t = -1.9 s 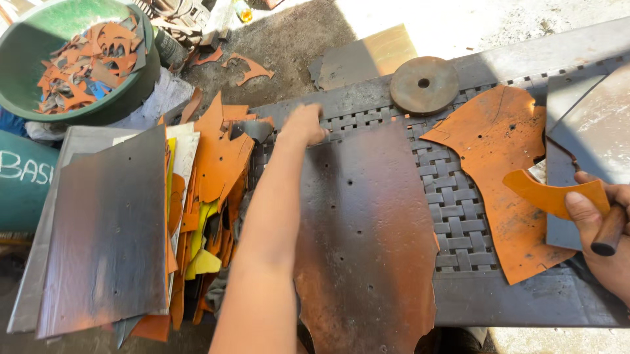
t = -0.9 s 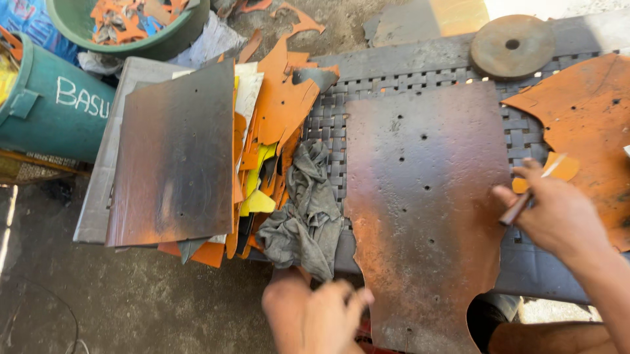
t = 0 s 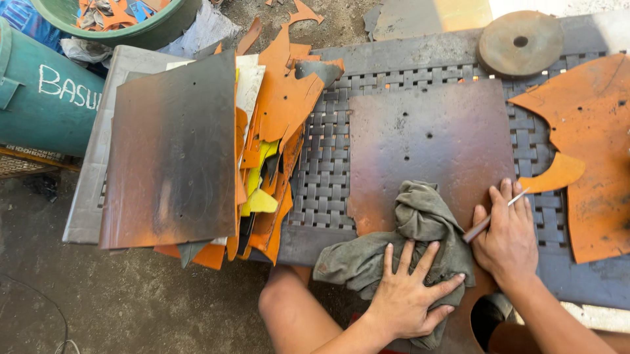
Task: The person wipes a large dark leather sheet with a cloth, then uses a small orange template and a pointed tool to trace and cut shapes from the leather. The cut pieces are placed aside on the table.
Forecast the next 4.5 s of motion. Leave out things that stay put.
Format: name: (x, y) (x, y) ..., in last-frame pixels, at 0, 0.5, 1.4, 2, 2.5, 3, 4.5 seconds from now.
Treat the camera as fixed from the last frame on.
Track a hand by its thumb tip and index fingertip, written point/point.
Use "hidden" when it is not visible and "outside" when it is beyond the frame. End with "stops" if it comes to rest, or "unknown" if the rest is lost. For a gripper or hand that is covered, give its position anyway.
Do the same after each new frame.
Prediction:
grey-green cloth: (408, 246) (377, 100) (432, 158) (354, 188) (410, 110) (354, 193) (350, 240)
wooden-handled awl: (487, 222) (488, 240) (493, 242) (491, 239) (491, 246) (491, 240) (549, 213)
left hand: (454, 309)/(464, 277) (406, 124)/(405, 102) (449, 199)/(450, 182) (394, 219)/(392, 201) (430, 137)/(428, 123) (391, 231)/(392, 209) (358, 284)/(327, 216)
right hand: (479, 209)/(496, 187) (475, 202)/(489, 184) (479, 204)/(492, 186) (482, 204)/(493, 185) (479, 203)/(489, 187) (482, 205)/(493, 186) (570, 237)/(538, 185)

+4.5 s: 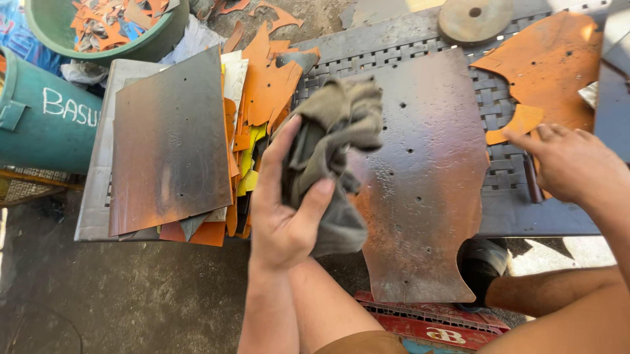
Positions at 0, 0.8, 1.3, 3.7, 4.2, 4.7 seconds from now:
grey-green cloth: (327, 157) (437, 162) (460, 65) (423, 121) (454, 112) (488, 103)
left hand: (332, 177)/(301, 123) (358, 219)/(354, 150) (351, 212)/(355, 147) (351, 211)/(355, 147) (355, 185)/(358, 144) (349, 206)/(354, 150)
right hand: (534, 169)/(502, 127) (397, 196)/(403, 170) (427, 60)/(439, 47) (383, 170)/(374, 136) unknown

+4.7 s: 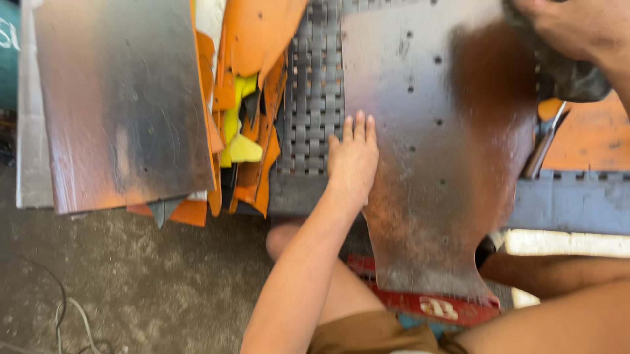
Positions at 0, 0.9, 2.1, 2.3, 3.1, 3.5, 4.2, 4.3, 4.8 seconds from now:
large dark leather sheet: (433, 148) (433, 148) (436, 161) (441, 154) (461, 131) (453, 162) (460, 161) (458, 162) (459, 176)
grey-green cloth: (563, 67) (479, 246) (501, 283) (609, 203) (390, 148) outside outside outside outside
wooden-handled awl: (543, 146) (543, 146) (543, 146) (543, 146) (543, 146) (543, 146) (543, 146) (543, 146) (600, 123)
left hand: (355, 190)/(366, 117) (352, 196)/(370, 114) (388, 263)/(373, 246) (400, 262)/(397, 239) (407, 261)/(381, 242) (371, 181)/(351, 178) (303, 144)/(289, 143) (327, 169)/(311, 165) (428, 230)/(398, 203)
right hand: (511, 44)/(522, 8) (465, 252)/(468, 207) (492, 270)/(495, 244) (623, 190)/(615, 171) (381, 199)/(357, 157) outside outside outside (564, 120)/(582, 126)

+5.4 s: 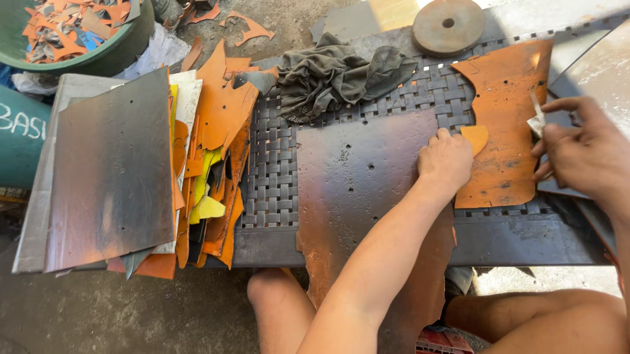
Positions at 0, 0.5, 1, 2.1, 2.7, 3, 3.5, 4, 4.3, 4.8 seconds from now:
small orange template: (475, 138) (298, 231) (309, 241) (311, 164) (311, 158) (311, 157) (311, 158) (312, 158) (312, 158) (312, 146)
wooden-handled awl: (546, 133) (460, 166) (439, 198) (306, 171) (300, 163) (301, 163) (301, 166) (302, 165) (303, 165) (311, 163)
left hand: (470, 157)/(455, 147) (291, 250)/(290, 244) (303, 259)/(300, 248) (310, 178)/(306, 154) (311, 171)/(311, 154) (308, 168)/(310, 153) (307, 168)/(310, 152) (299, 171)/(310, 152) (306, 170)/(308, 150) (313, 167)/(317, 148)
right hand: (547, 133)/(544, 127) (455, 178)/(453, 171) (453, 200)/(445, 173) (315, 191)/(314, 169) (311, 180)/(318, 162) (311, 180)/(317, 162) (311, 182)/(317, 163) (311, 182)/(318, 164) (313, 182)/(319, 164) (325, 182)/(325, 162)

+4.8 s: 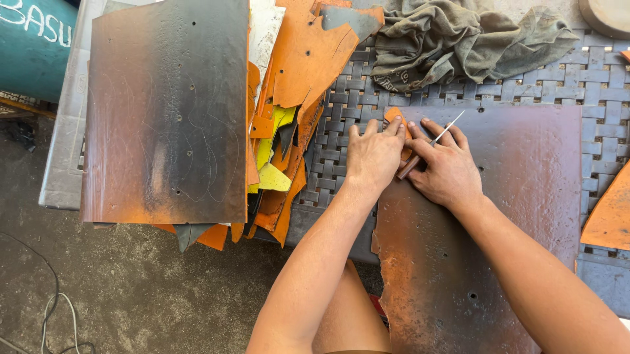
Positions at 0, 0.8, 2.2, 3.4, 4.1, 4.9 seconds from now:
small orange template: (398, 120) (400, 134) (403, 140) (391, 121) (395, 151) (394, 152)
wooden-handled awl: (421, 154) (449, 100) (453, 183) (507, 113) (389, 100) (385, 105)
left hand: (394, 148)/(400, 123) (396, 151)/(398, 118) (391, 148)/(389, 140) (413, 158)/(412, 150) (433, 165)/(426, 169) (432, 163)/(422, 161)
right hand: (405, 168)/(410, 143) (428, 94)/(417, 104) (435, 169)/(422, 172) (472, 84)/(459, 105) (370, 109)/(380, 125) (369, 117)/(378, 127)

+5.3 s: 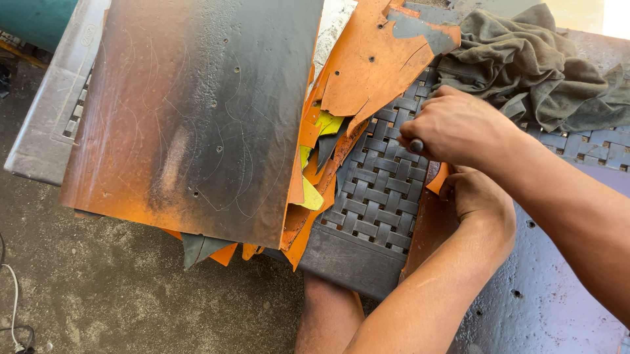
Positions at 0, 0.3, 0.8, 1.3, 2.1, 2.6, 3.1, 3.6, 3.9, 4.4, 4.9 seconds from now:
small orange template: (439, 177) (443, 165) (444, 165) (441, 161) (449, 235) (492, 182) (488, 175) (487, 175) (483, 173) stops
wooden-handled awl: (418, 147) (462, 91) (461, 93) (485, 77) (610, 277) (514, 218) (509, 212) (508, 211) (503, 209) stops
left hand: (481, 203)/(468, 194) (483, 192)/(469, 184) (479, 198)/(468, 182) (482, 192)/(475, 184) (431, 236)/(457, 201) (485, 203)/(485, 174) (473, 193)/(483, 167) (471, 189)/(481, 165) (452, 186)/(478, 163) stops
right hand: (414, 146)/(417, 140) (435, 94)/(442, 106) (439, 93)/(447, 116) (460, 77)/(465, 104) (587, 255)/(574, 242) (475, 226)/(518, 177) (475, 212)/(505, 181) (475, 211)/(504, 181) (472, 210)/(497, 196) (469, 209)/(494, 196) (469, 208)/(497, 185)

